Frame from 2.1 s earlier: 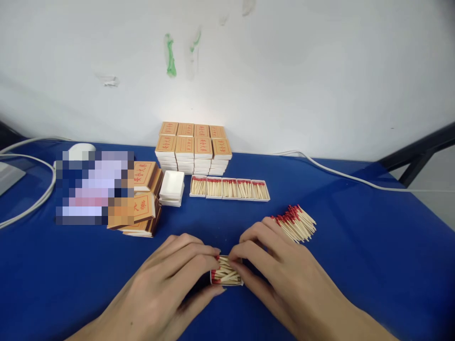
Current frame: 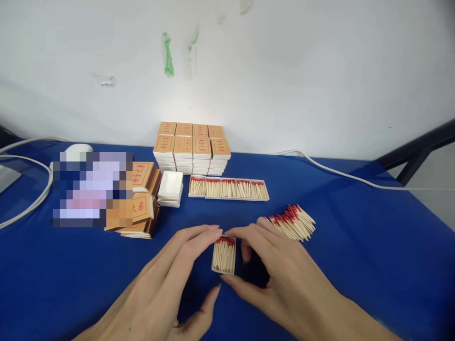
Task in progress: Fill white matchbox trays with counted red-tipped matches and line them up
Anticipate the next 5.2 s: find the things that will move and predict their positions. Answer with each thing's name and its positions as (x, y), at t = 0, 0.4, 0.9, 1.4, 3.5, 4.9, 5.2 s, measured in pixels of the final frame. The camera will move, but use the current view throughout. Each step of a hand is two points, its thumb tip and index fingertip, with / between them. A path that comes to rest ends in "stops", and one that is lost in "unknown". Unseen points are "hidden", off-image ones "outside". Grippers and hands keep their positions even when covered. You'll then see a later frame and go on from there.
white tray filled with matches: (224, 256) (222, 259) (222, 259) (222, 260) (194, 212) stops
left hand: (203, 277)/(220, 232) (209, 284)/(230, 252) (210, 282)/(226, 256) (207, 278)/(223, 257) unknown
right hand: (231, 267)/(227, 242) (227, 275)/(221, 246) (227, 277)/(221, 248) (228, 277)/(222, 247) (200, 224)/(203, 228) (204, 228)/(206, 224) (219, 245)/(216, 241)

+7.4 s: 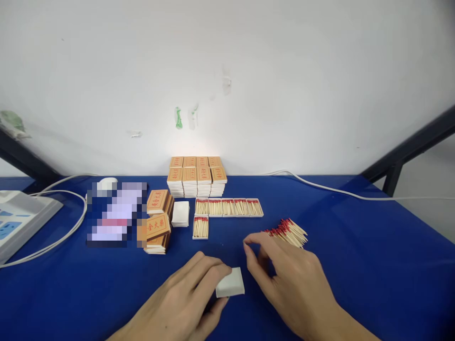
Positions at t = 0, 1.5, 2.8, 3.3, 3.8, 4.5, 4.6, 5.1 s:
left hand: (218, 289)/(234, 279) (227, 281)/(239, 267) stops
right hand: (253, 245)/(249, 246) (282, 246)/(284, 250) (271, 232)/(274, 237) (276, 235)/(279, 238) (285, 248)/(286, 257) (277, 246)/(282, 259) (274, 240)/(277, 251) (273, 237)/(276, 244)

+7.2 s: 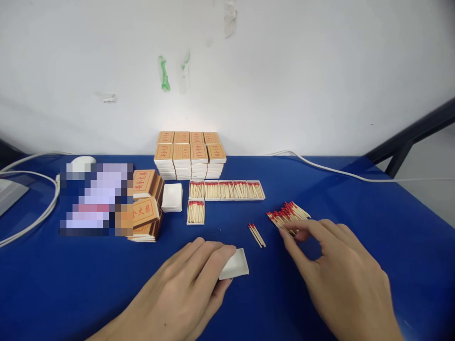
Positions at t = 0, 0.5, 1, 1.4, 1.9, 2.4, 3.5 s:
right hand: (287, 226)/(287, 230) (288, 226)/(288, 233) (277, 227)/(281, 231) (266, 227)/(273, 235) (270, 221)/(275, 235) (267, 223)/(271, 235) (279, 220)/(279, 232)

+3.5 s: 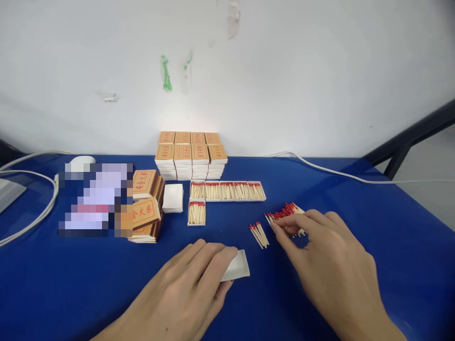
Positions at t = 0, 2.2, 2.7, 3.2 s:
right hand: (280, 221)/(280, 233) (274, 222)/(276, 238) (272, 226)/(277, 239) (283, 217)/(285, 225)

